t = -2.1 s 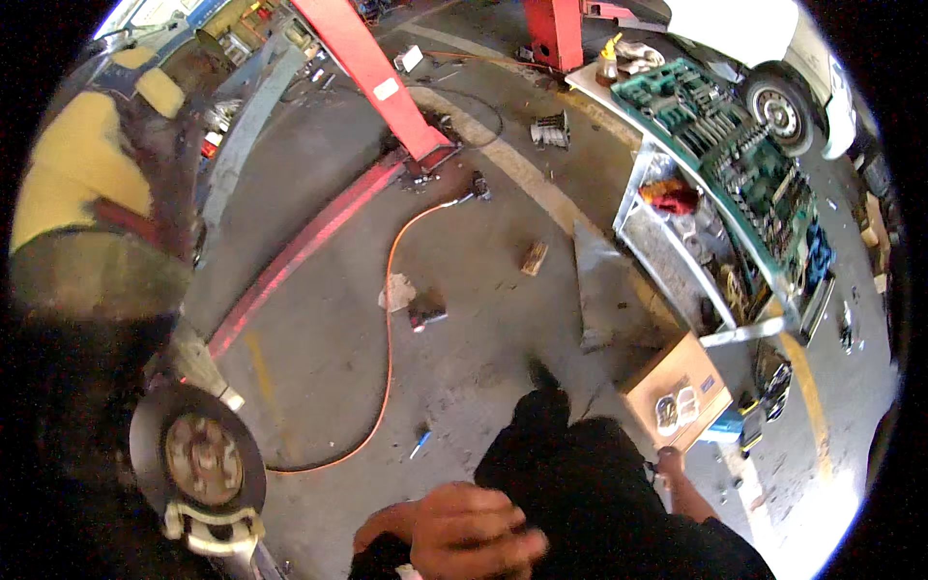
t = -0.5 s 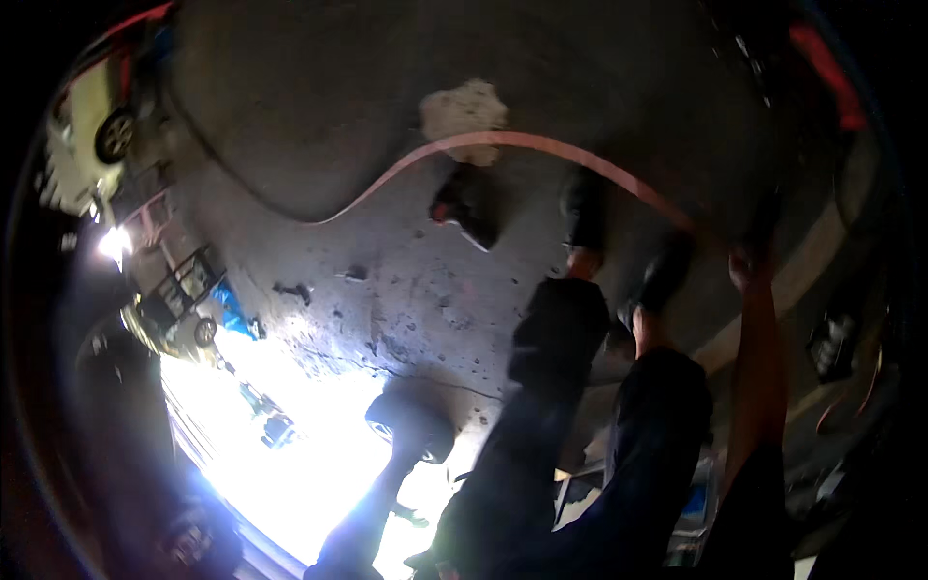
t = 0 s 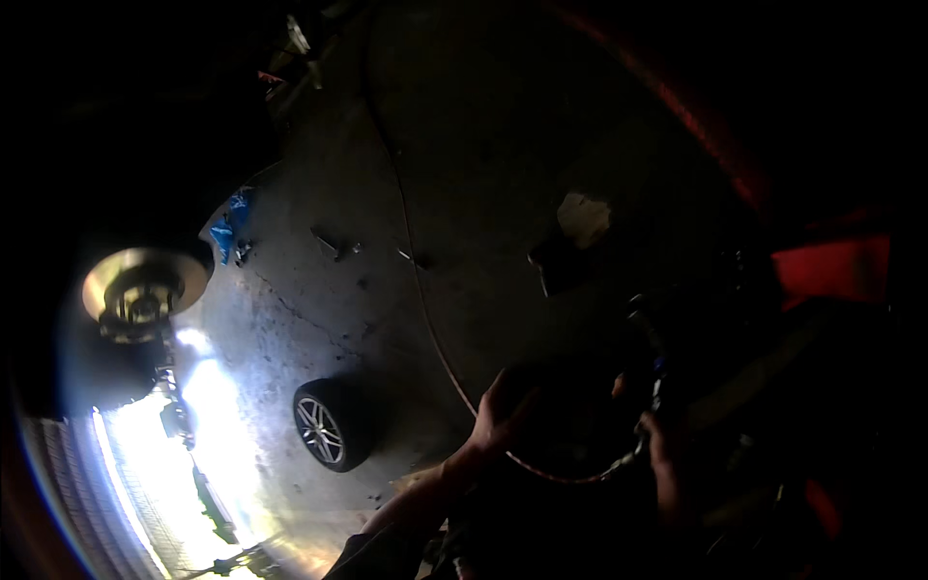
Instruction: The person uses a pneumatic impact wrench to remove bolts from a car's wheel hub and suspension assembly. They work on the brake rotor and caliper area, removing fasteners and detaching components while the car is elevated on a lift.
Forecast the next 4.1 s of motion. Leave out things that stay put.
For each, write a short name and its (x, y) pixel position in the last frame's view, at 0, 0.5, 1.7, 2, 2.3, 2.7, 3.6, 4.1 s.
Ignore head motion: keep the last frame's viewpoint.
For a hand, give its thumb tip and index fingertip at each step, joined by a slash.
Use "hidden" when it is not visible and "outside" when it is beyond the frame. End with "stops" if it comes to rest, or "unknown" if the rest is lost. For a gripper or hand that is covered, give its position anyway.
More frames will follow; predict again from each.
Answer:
pneumatic impact wrench: (660, 341) (464, 441) (247, 422) (219, 392) (213, 350) (204, 312) (204, 215) (222, 169)
orange air hose: (442, 355) (327, 321) (202, 379) (184, 347) (178, 312) (182, 297) (179, 205) (183, 175)
dark impact sockets: hidden hidden (201, 427) (184, 390) (184, 341) (176, 298) (193, 202) (221, 149)
left hand: (543, 393)/(534, 368) (257, 458)/(280, 466) (195, 426)/(197, 419) (177, 388)/(181, 383) (178, 338)/(183, 335) (172, 292)/(176, 291) (191, 198)/(195, 200) (220, 144)/(223, 147)
right hand: (645, 418)/(655, 395) (389, 486)/(364, 465) (231, 428)/(221, 421) (200, 389)/(193, 384) (193, 350)/(189, 343) (192, 312)/(188, 304) (183, 219)/(185, 209) (189, 176)/(202, 164)

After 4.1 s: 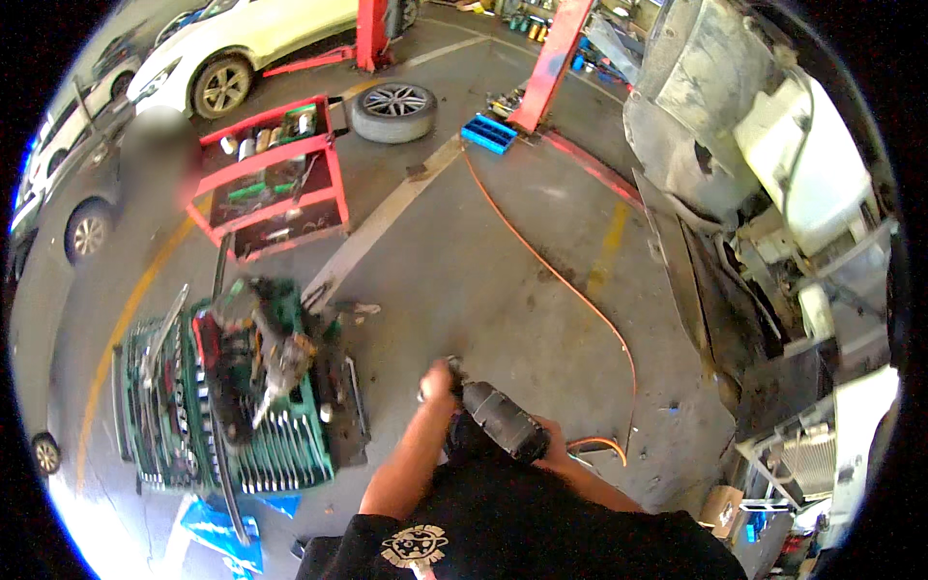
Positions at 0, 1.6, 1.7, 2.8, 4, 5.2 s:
pneumatic impact wrench: (503, 419) (566, 179) (565, 182) (555, 156) (557, 164) (533, 146)
orange air hose: (616, 447) (612, 232) (612, 234) (592, 187) (602, 196) (577, 202)
dark impact sockets: (454, 370) (569, 156) (568, 158) (596, 158) (576, 152) (585, 151)
left hand: (440, 356)/(450, 364) (583, 152)/(577, 157) (584, 154)/(578, 158) (611, 163)/(604, 156) (596, 155)/(579, 160) (603, 158)/(594, 151)
right hand: (528, 465)/(516, 418) (543, 166)/(556, 174) (543, 168)/(557, 176) (542, 143)/(552, 156) (530, 161)/(536, 171) (512, 143)/(523, 157)

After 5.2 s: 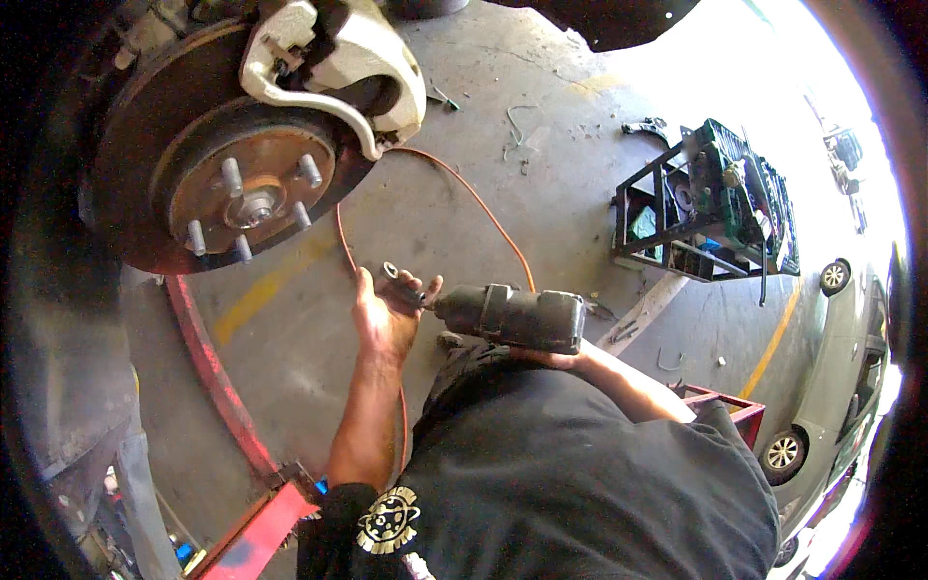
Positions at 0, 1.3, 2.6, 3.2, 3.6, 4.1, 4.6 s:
pneumatic impact wrench: (510, 318) (612, 257) (677, 390) (669, 358) (629, 304) (526, 245) (432, 202)
orange air hose: (481, 203) (653, 208) (645, 217) (598, 262) (540, 232) (476, 239) (471, 139)
dark impact sockets: (402, 286) (568, 208) hidden (665, 186) (465, 246) hidden hidden
shiny impact socket: hidden hidden hidden (675, 174) (473, 228) (380, 258) (387, 257)
left hand: (363, 266)/(393, 270) (567, 184)/(567, 205) (747, 197)/(750, 187) (675, 172)/(669, 179) (470, 224)/(470, 231) (386, 259)/(379, 262) (391, 255)/(384, 259)
right hand: (516, 351)/(504, 323) (622, 297)/(621, 275) (667, 386)/(662, 382) (660, 363)/(653, 363) (623, 315)/(615, 316) (538, 246)/(532, 239) (450, 189)/(448, 190)

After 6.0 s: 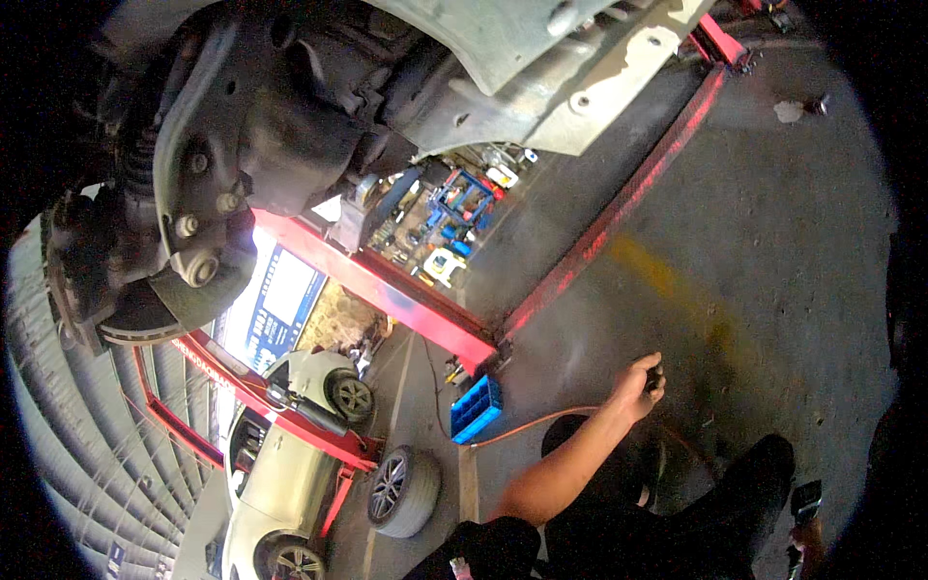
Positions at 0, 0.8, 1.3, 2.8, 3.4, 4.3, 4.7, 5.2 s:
pneumatic impact wrench: (806, 505) (799, 396) (705, 402) (392, 220) (356, 197) (474, 210) (467, 191) (473, 189)
orange air hose: (536, 420) (537, 399) hidden (535, 462) (479, 468) (602, 515) (595, 470) (590, 446)
shiny impact socket: (654, 378) (678, 300) (586, 324) (234, 198) (209, 202) (324, 198) (332, 193) (337, 189)
left hand: (664, 349)/(662, 359) (621, 283)/(641, 288) (535, 269)/(571, 260) (236, 176)/(280, 160) (222, 161)/(278, 134) (277, 181)/(321, 168) (306, 197)/(311, 173) (303, 215)/(304, 192)
right hand: (787, 548)/(792, 546) (748, 460)/(743, 423) (648, 458)/(644, 448) (388, 315)/(374, 295) (358, 319)/(351, 295) (478, 327)/(438, 297) (493, 299)/(461, 291) (485, 278)/(444, 271)

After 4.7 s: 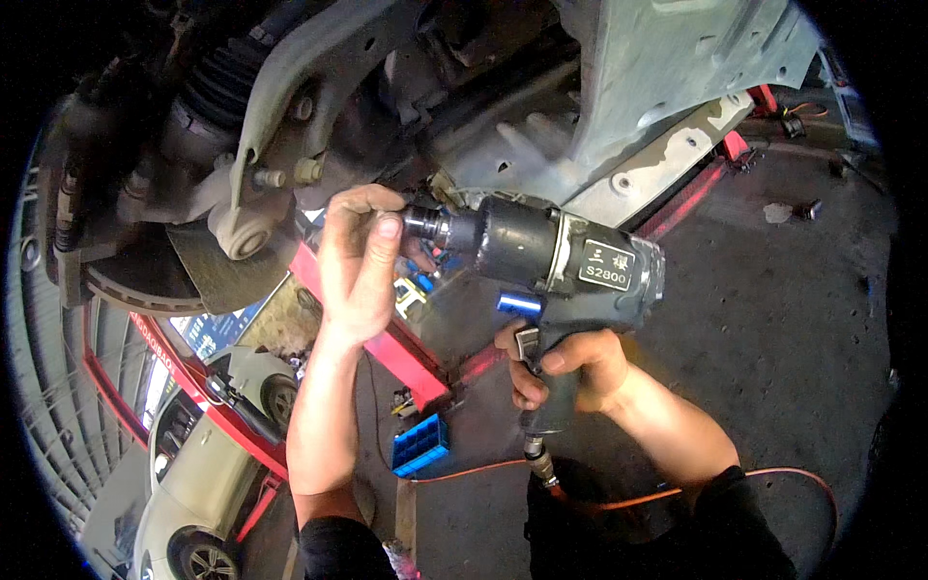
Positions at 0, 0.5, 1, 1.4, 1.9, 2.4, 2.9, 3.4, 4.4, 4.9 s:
pneumatic impact wrench: (563, 264) (544, 258) (483, 221) (476, 222) (512, 243) (580, 247) (577, 258) (573, 257) (502, 156) (502, 154)
orange air hose: (638, 500) (623, 485) (580, 463) (574, 474) (614, 492) (671, 487) (664, 500) (645, 499) (594, 462) (630, 486)
shiny impact socket: (422, 223) (405, 217) (326, 170) (317, 169) (395, 193) (438, 204) (416, 229) (415, 207) (337, 111) (333, 109)
flanged hex nut: (307, 171) (307, 171) (307, 171) (335, 181) (371, 194) (406, 207) (375, 221) (345, 236) (365, 157) (478, 208)
left hand: (393, 218)/(392, 191) (360, 232)/(362, 207) (338, 165)/(379, 163) (334, 147)/(381, 153) (365, 153)/(389, 165) (385, 175)/(410, 198) (373, 227)/(390, 210) (324, 215)/(345, 218) (322, 116)/(373, 128) (298, 103)/(346, 109)
right hand: (564, 361)/(516, 349) (544, 341)/(492, 325) (467, 305)/(417, 293) (447, 316)/(422, 313) (492, 328)/(455, 309) (583, 340)/(524, 322) (578, 358)/(520, 336) (551, 352)/(501, 323) (467, 275)/(434, 258) (464, 264)/(426, 249)

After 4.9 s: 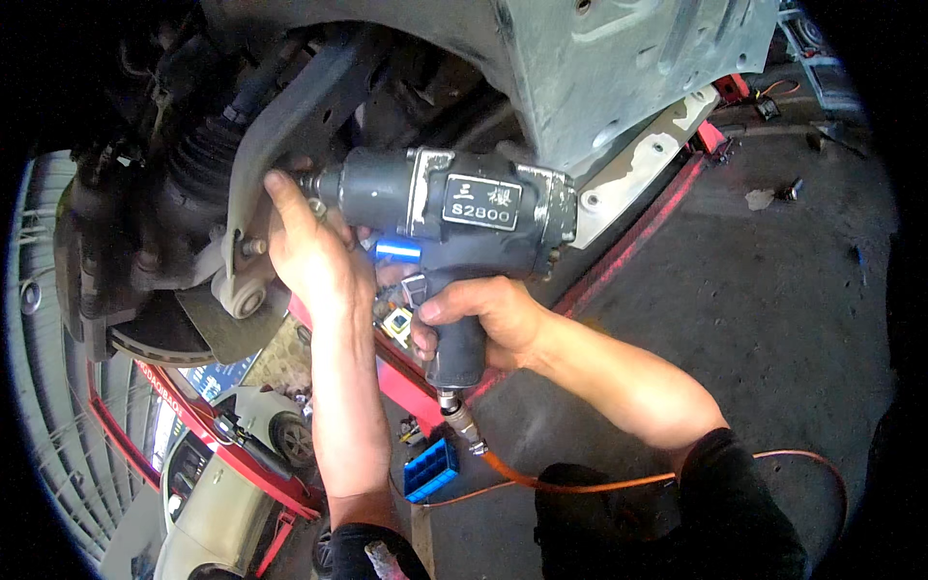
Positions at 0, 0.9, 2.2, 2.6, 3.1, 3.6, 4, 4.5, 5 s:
pneumatic impact wrench: (452, 207) (713, 380) hidden (798, 502) (750, 437) (730, 435) (777, 470) (781, 478) (784, 471)
orange air hose: (597, 487) (824, 424) (842, 450) (792, 438) (680, 521) (655, 523) (657, 556) outside (826, 488)
shiny impact socket: (304, 184) (642, 316) hidden (779, 477) (727, 451) hidden hidden hidden hidden
flanged hex nut: (444, 258) (613, 324) hidden hidden hidden hidden hidden hidden hidden
steel hex bolt: hidden (609, 294) hidden hidden hidden (682, 458) (682, 458) hidden hidden
left hand: (275, 180)/(316, 179) (569, 289)/(608, 270) (693, 472)/(690, 465) (711, 437)/(713, 423) (728, 462)/(731, 457) (670, 464)/(657, 471) (653, 485)/(650, 470) (685, 521)/(685, 509) (696, 421)/(691, 422)
right hand: (428, 308)/(396, 297) (706, 445)/(663, 427) (788, 523)/(780, 520) (798, 512)/(786, 515) (752, 449)/(746, 462) (731, 447)/(725, 459) (773, 470)/(765, 480) (780, 479)/(772, 487) (784, 456)/(778, 459)

